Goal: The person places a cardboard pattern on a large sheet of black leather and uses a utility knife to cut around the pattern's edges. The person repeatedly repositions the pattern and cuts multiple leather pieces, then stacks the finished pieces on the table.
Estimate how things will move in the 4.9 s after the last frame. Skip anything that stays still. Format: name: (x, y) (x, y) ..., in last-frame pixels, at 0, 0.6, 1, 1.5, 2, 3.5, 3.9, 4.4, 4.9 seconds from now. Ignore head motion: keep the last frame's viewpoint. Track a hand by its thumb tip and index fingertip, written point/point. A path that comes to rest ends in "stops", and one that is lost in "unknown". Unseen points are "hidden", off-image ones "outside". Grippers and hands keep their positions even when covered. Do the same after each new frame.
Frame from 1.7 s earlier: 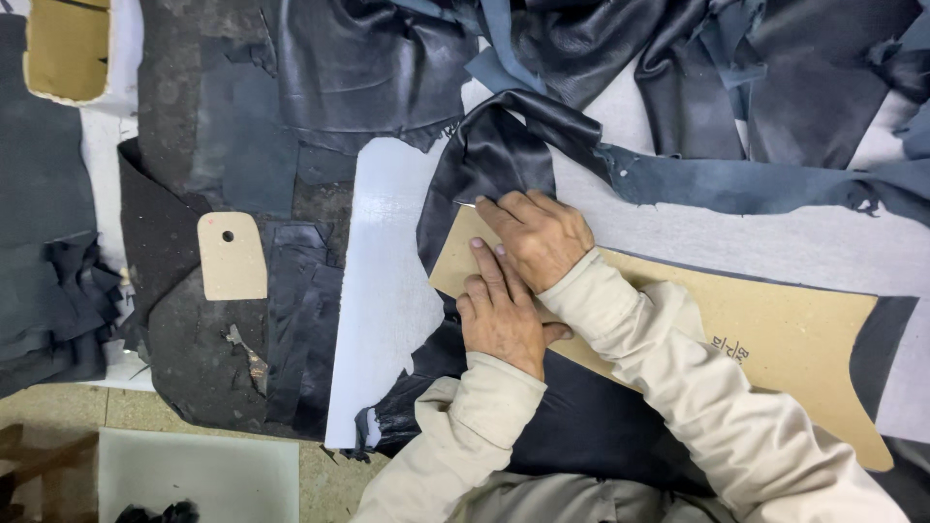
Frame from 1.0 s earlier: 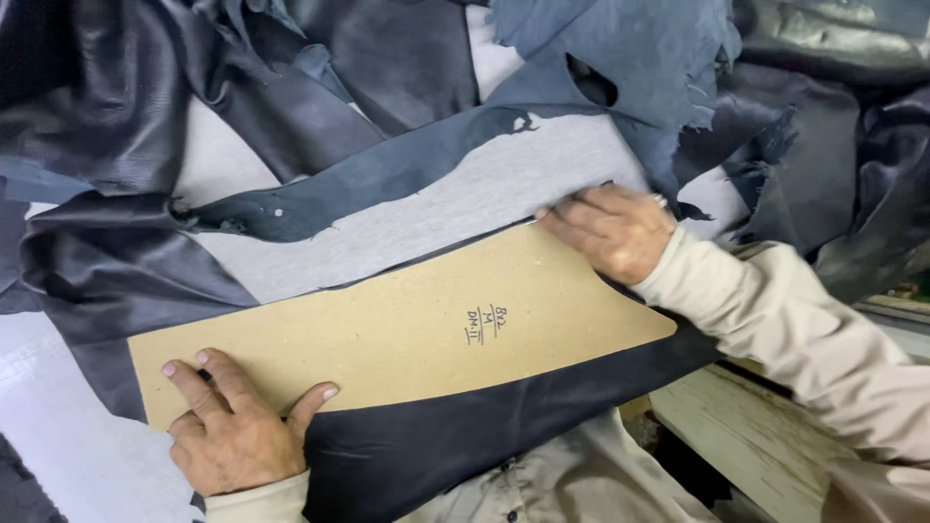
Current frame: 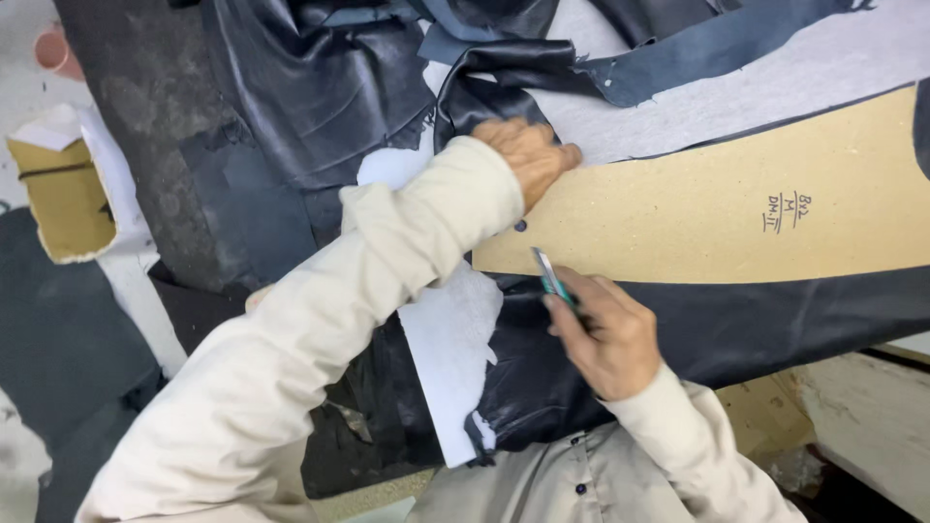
long tan cardboard pattern: (727, 215) (727, 215) (727, 215) (727, 215) (728, 145) (684, 45) stops
green utility knife: (557, 286) (518, 290) (493, 293) (616, 380) (707, 369) (865, 169) (880, 106) outside outside
sleeve-shaped black leather piece: hidden hidden hidden hidden (686, 236) (679, 227) (680, 223) (691, 153) (747, 156)
left hand: (548, 181)/(568, 162) (630, 177)/(587, 164) (628, 180)/(595, 148) (545, 270)/(574, 169) (527, 128)/(506, 113) (574, 223)/(546, 193) (593, 201)/(559, 202) (628, 156)/(596, 150) (560, 222)/(544, 179)
right hand: (561, 302)/(565, 271) (488, 249)/(494, 214) (493, 326)/(496, 290) (589, 373)/(620, 340) (684, 362)/(698, 339) (820, 192)/(868, 167) (838, 96)/(863, 103) (786, 44)/(823, 24) (916, 60)/outside

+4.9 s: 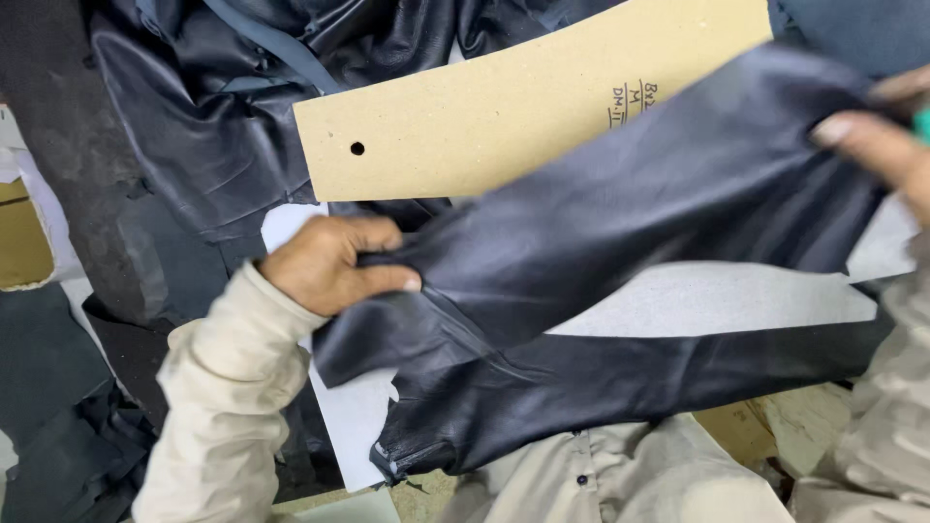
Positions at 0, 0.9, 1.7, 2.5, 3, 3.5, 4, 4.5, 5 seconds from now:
green utility knife: (920, 123) hidden (529, 318) outside outside outside (924, 275) outside outside
sleeve-shaped black leather piece: (610, 225) (590, 331) (213, 327) stops
large black leather sheet: (639, 378) (639, 378) (639, 378) (649, 364) (727, 317) (678, 299) (661, 289) (678, 262) (655, 267)
left hand: (428, 285)/(422, 241) (363, 405)/(357, 385) (271, 477)/(226, 481) (411, 340)/(392, 327) (345, 323)/(333, 331) (383, 334)/(343, 324) (377, 348)/(341, 336) (526, 317)/(466, 267) (877, 313)/(883, 218)

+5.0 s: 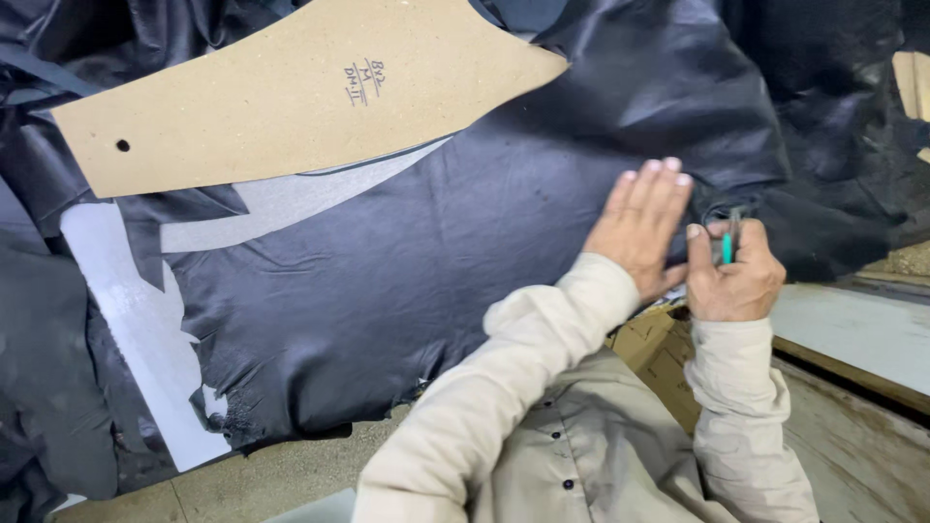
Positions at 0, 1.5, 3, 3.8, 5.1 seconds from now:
long tan cardboard pattern: (312, 99) (305, 99) (461, 157) (450, 314) (402, 275)
green utility knife: (729, 243) (486, 42) (921, 309) (612, 296) (594, 266)
large black leather sheet: (487, 240) (481, 323) stops
left hand: (684, 264)/(664, 171) (370, 342)/(293, 308) (287, 323)/(213, 288) (296, 381)/(252, 353) (253, 377)/(208, 357)
right hand: (706, 229)/(725, 237) (455, 64)/outside (897, 181)/(904, 196) (604, 291)/(622, 253) (586, 279)/(599, 231)

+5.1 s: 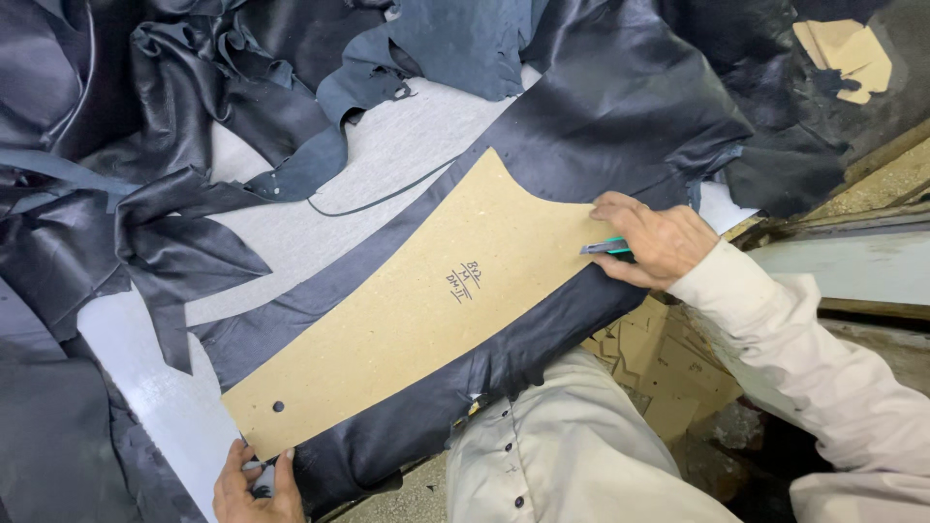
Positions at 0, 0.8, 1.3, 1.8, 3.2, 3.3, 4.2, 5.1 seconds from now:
long tan cardboard pattern: (421, 308) (413, 300) (410, 299) (394, 336) (399, 311) (398, 312) (433, 290) (408, 307)
green utility knife: (607, 247) (601, 234) (633, 196) (655, 458) (610, 221) (613, 229) (656, 220) (632, 228)
left hand: (286, 453)/(235, 442) (291, 438)/(249, 432) (357, 391)/(273, 416) (340, 398)/(260, 417) (343, 405)/(264, 423) (343, 406)/(265, 421) (301, 434)/(255, 435) (303, 432)/(248, 443)
right hand: (602, 262)/(604, 214) (593, 249)/(596, 203) (605, 227)/(628, 195) (528, 479)/(528, 444) (593, 227)/(605, 204) (597, 230)/(606, 208) (637, 217)/(639, 207) (604, 236)/(626, 198)

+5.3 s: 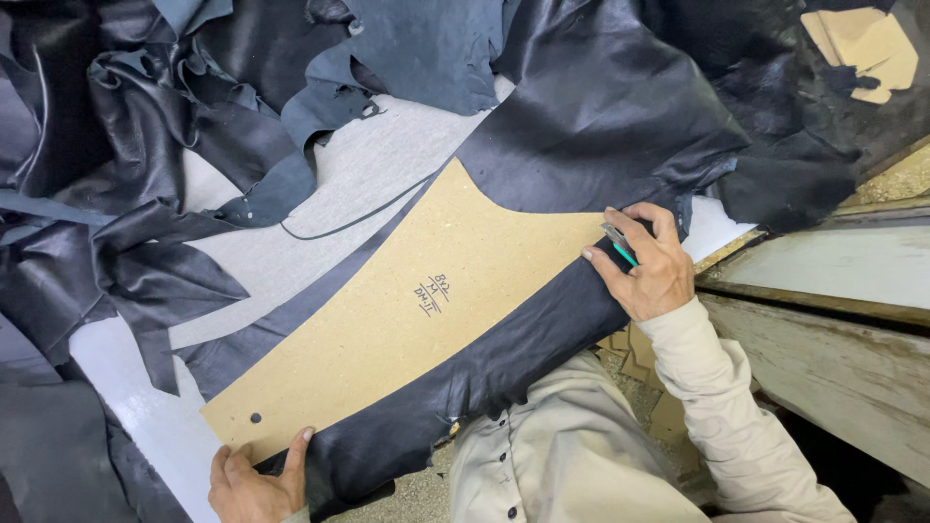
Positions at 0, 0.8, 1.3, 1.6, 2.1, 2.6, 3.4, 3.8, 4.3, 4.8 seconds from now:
long tan cardboard pattern: (392, 323) (417, 308) (408, 309) (407, 313) (407, 313) (411, 307) (327, 362) (299, 393) (415, 301) (414, 310)
green utility knife: (620, 245) (648, 236) (541, 271) (541, 271) (550, 259) (547, 260) (522, 289) (544, 260) (548, 256) (530, 273)
large black leather sheet: (506, 341) (506, 341) (481, 371) (450, 392) (402, 425) (206, 473) stops
left hand: (308, 436)/(245, 451) (222, 415)/(200, 410) (243, 352)/(236, 349) (221, 365)/(214, 362) (218, 381)/(200, 365) (261, 419)/(222, 415) (436, 463)/(416, 458) (350, 464)/(314, 463) (275, 444)/(257, 429) (278, 445)/(269, 433)
right hand: (588, 254)/(610, 214) (616, 245)/(640, 209) (507, 287)/(522, 231) (508, 296)/(526, 228) (516, 286)/(540, 229) (513, 289)/(536, 230) (486, 315)/(497, 253) (513, 290)/(530, 232) (516, 287)/(534, 226) (507, 292)/(524, 237)

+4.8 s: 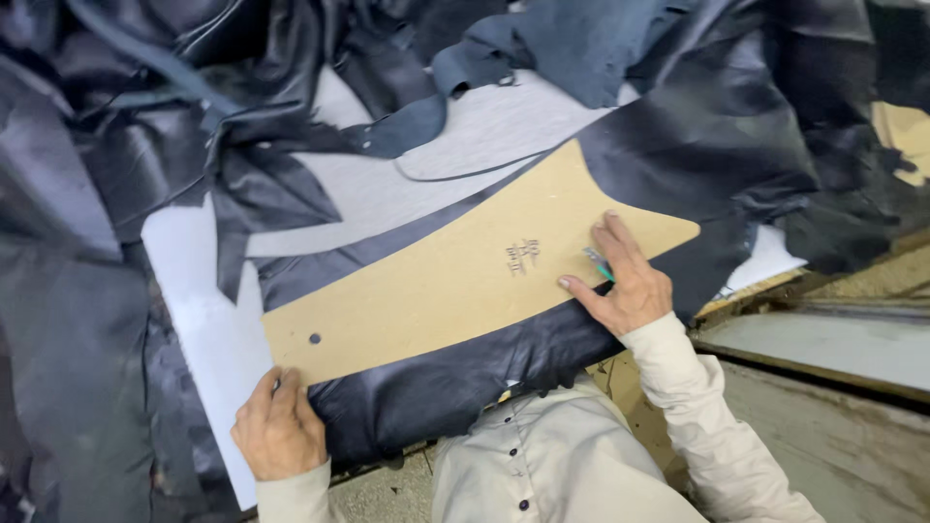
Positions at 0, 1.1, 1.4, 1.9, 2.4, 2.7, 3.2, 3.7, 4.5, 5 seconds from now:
long tan cardboard pattern: (477, 280) (455, 286) (455, 286) (455, 286) (450, 285) (458, 279) (464, 277) (505, 257) (495, 259) (491, 263)
green utility knife: (600, 266) (723, 115) (720, 117) (750, 109) (668, 271) (676, 266) (679, 262) (708, 251) (698, 253) (698, 256)
large black leather sheet: (545, 341) (578, 326) (578, 324) (582, 324) (570, 327) stops
left hand: (300, 391)/(294, 376) (348, 349)/(280, 309) (348, 354)/(283, 306) (354, 353)/(288, 305) (351, 351)/(284, 305) (359, 347)/(293, 301) (364, 338)/(302, 290) (354, 368)/(315, 356) (325, 362)/(305, 351) (320, 364)/(281, 347)
right hand: (572, 280)/(603, 231) (691, 115)/(735, 107) (710, 112)/(739, 117) (731, 112)/(775, 93) (653, 268)/(658, 234) (662, 262)/(667, 229) (667, 254)/(673, 224) (684, 240)/(686, 226) (681, 242)/(685, 221) (670, 249)/(683, 220)

